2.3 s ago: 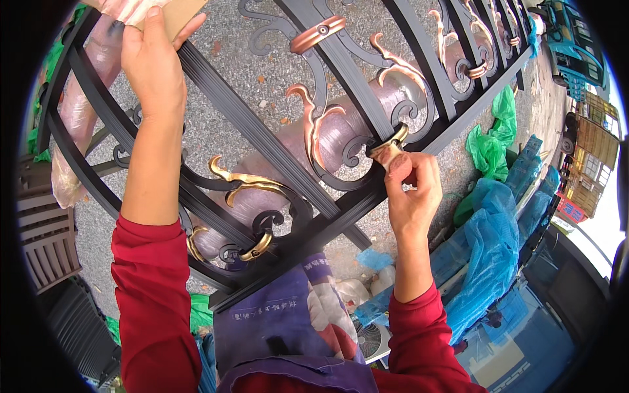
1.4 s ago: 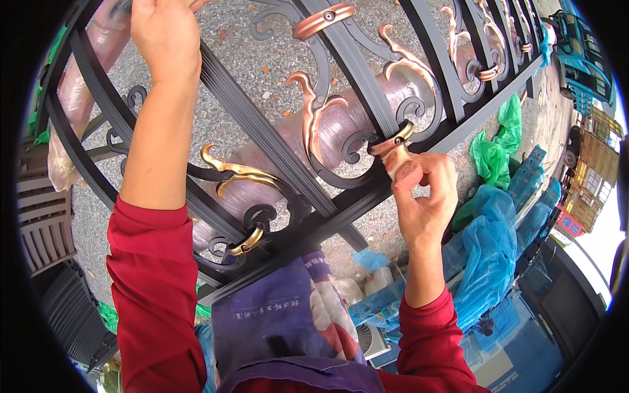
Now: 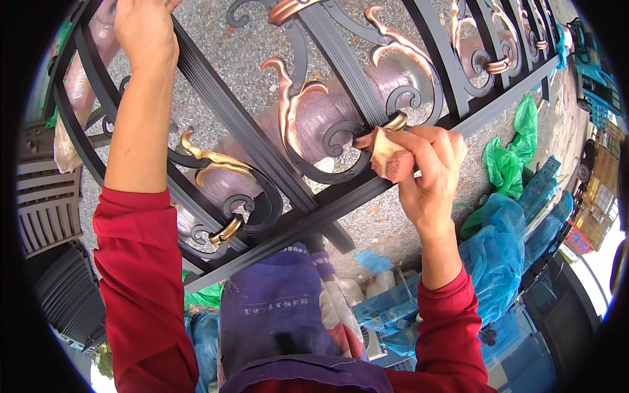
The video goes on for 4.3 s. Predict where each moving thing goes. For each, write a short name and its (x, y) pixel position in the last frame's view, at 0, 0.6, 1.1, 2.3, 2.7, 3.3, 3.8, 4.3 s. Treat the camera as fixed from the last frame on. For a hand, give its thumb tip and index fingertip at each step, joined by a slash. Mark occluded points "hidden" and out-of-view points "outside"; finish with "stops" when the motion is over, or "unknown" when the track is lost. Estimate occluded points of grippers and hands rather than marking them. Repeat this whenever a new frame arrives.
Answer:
yellow sponge with copper paint stains: (390, 157) (417, 111) (405, 114) (424, 135) (437, 128) (425, 111) (441, 116) (424, 122)
right hand: (400, 160)/(392, 134) (413, 131)/(420, 117) (409, 131)/(415, 116) (420, 140)/(423, 122) (427, 142)/(434, 124) (419, 130)/(428, 116) (431, 132)/(441, 117) (424, 131)/(426, 115)

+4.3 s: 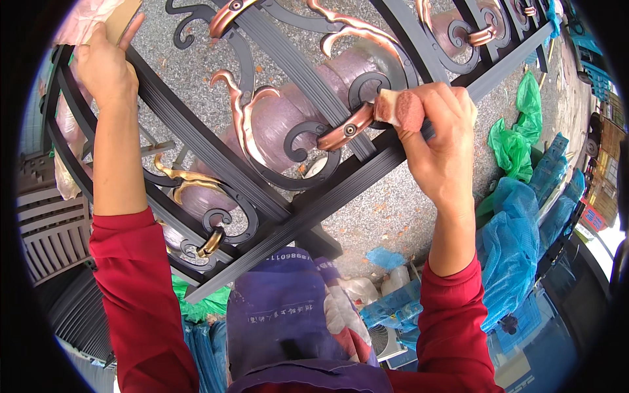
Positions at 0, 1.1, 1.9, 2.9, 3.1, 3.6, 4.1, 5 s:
yellow sponge with copper paint stains: (399, 109) (383, 129) (421, 111) (279, 105) (233, 73) (268, 122) (388, 129) (417, 105)
copper-painted cardboard piece: (100, 16) (92, 35) (103, 9) (166, 53) (186, 62) (187, 62) (111, 26) (119, 19)
left hand: (102, 26)/(109, 21) (100, 21)/(106, 22) (110, 20)/(117, 8) (150, 142)/(173, 132) (164, 147)/(187, 138) (162, 144)/(181, 132) (108, 62)/(120, 47) (109, 52)/(120, 43)
right hand: (401, 119)/(400, 101) (383, 130)/(387, 114) (410, 126)/(426, 112) (258, 119)/(283, 71) (218, 88)/(235, 40) (277, 119)/(277, 92) (392, 139)/(398, 127) (408, 119)/(417, 105)

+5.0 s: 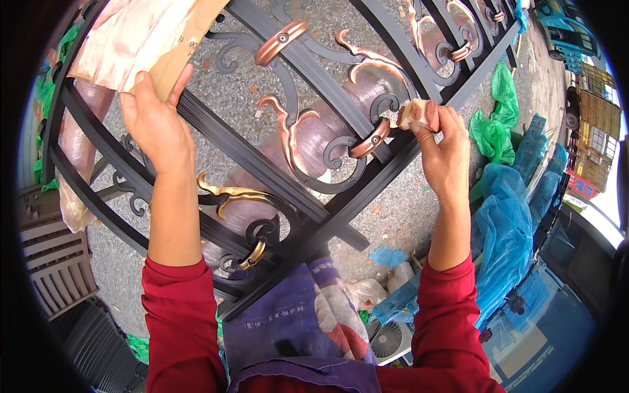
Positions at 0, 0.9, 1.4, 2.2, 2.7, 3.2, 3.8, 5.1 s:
yellow sponge with copper paint stains: (418, 115) (417, 145) (422, 176) (389, 228) (260, 253) (167, 192) (193, 176) (177, 186)
copper-painted cardboard piece: (147, 37) (127, 53) (180, 135) (337, 234) (192, 232) (74, 169) (77, 160) (79, 155)
left hand: (139, 71)/(148, 63) (134, 77)/(138, 65) (177, 198)/(189, 180) (310, 276)/(313, 254) (187, 275)/(192, 259) (72, 186)/(77, 173) (72, 174)/(80, 163) (70, 178)/(73, 162)
right hand: (412, 127)/(417, 115) (404, 158)/(414, 145) (407, 186)/(421, 167) (372, 236)/(382, 226) (255, 251)/(262, 246) (177, 203)/(174, 195) (197, 194)/(197, 190) (184, 198)/(175, 186)

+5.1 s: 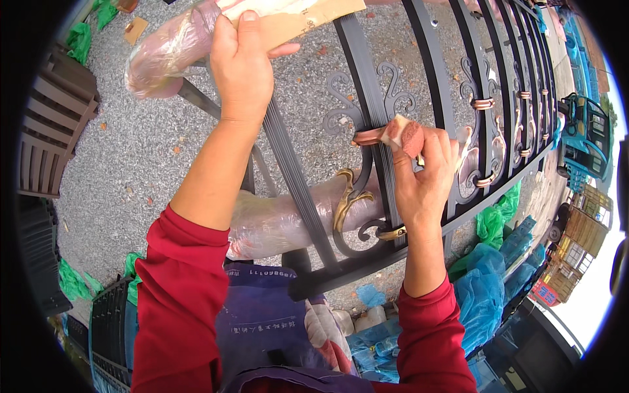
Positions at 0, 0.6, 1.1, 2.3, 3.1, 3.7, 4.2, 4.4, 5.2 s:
yellow sponge with copper paint stains: (403, 136) (423, 115) (405, 128) (393, 140) (415, 144) (426, 133) (417, 127) (421, 129) (406, 124)
copper-painted cardboard piece: (290, 10) (287, 11) (277, 5) (270, 7) (266, 17) (268, 18) (261, 2) (259, 2) (255, 3)
right hand: (397, 148)/(404, 135) (408, 133)/(421, 134) (404, 138)/(411, 126) (392, 145)/(402, 136) (406, 153)/(409, 136) (416, 140)/(423, 130) (413, 136)/(419, 124) (413, 137)/(421, 128) (410, 133)/(422, 124)

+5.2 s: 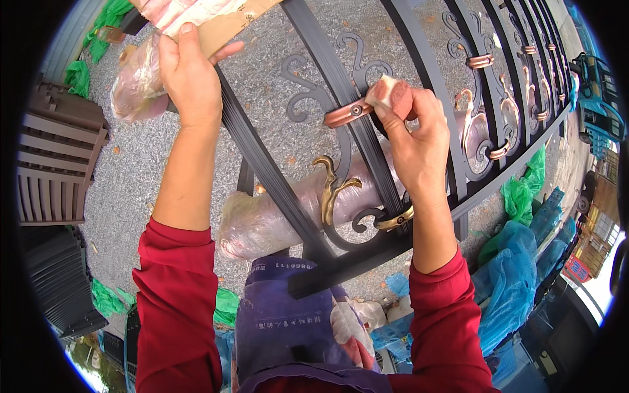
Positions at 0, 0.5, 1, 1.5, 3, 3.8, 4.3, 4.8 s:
yellow sponge with copper paint stains: (389, 97) (449, 167) (394, 130) (359, 164) (423, 119) (439, 134) (434, 122) (434, 129)
copper-painted cardboard piece: (201, 14) (273, 61) (330, 138) (337, 148) (232, 61) (222, 60) stops
left hand: (187, 24)/(198, 10) (231, 109)/(250, 97) (284, 193)/(298, 170) (302, 201)/(309, 173) (212, 87)/(222, 74) stops
right hand: (395, 107)/(408, 94) (427, 174)/(444, 153) (394, 141)/(401, 115) (375, 164)/(363, 141) (425, 126)/(435, 125) (433, 145)/(440, 138) (436, 133)/(437, 122) (430, 142)/(440, 136)

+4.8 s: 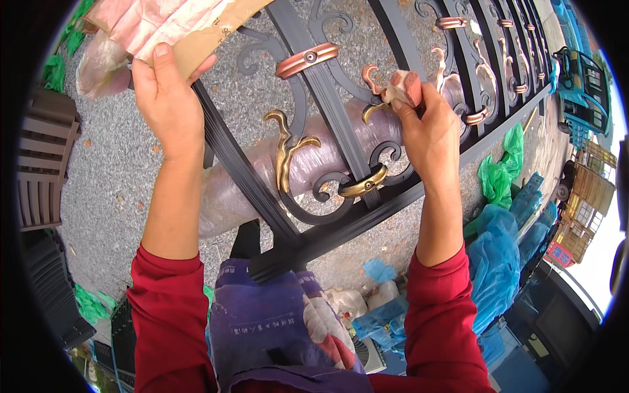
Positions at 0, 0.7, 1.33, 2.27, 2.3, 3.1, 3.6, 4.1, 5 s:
yellow sponge with copper paint stains: (402, 88) (408, 86) (434, 121) (417, 136) (421, 138) (424, 115) (429, 132) (399, 113) (401, 126)
copper-painted cardboard piece: (175, 20) (167, 21) (168, 24) (171, 26) (170, 27) (173, 27) (170, 30) (174, 30) (173, 36)
right hand: (399, 101)/(410, 96) (407, 102)/(419, 99) (417, 127)/(427, 127) (416, 140)/(423, 137) (417, 142)/(425, 140) (414, 123)/(422, 123) (414, 137)/(421, 133) (400, 126)/(408, 119) (391, 133)/(395, 128)

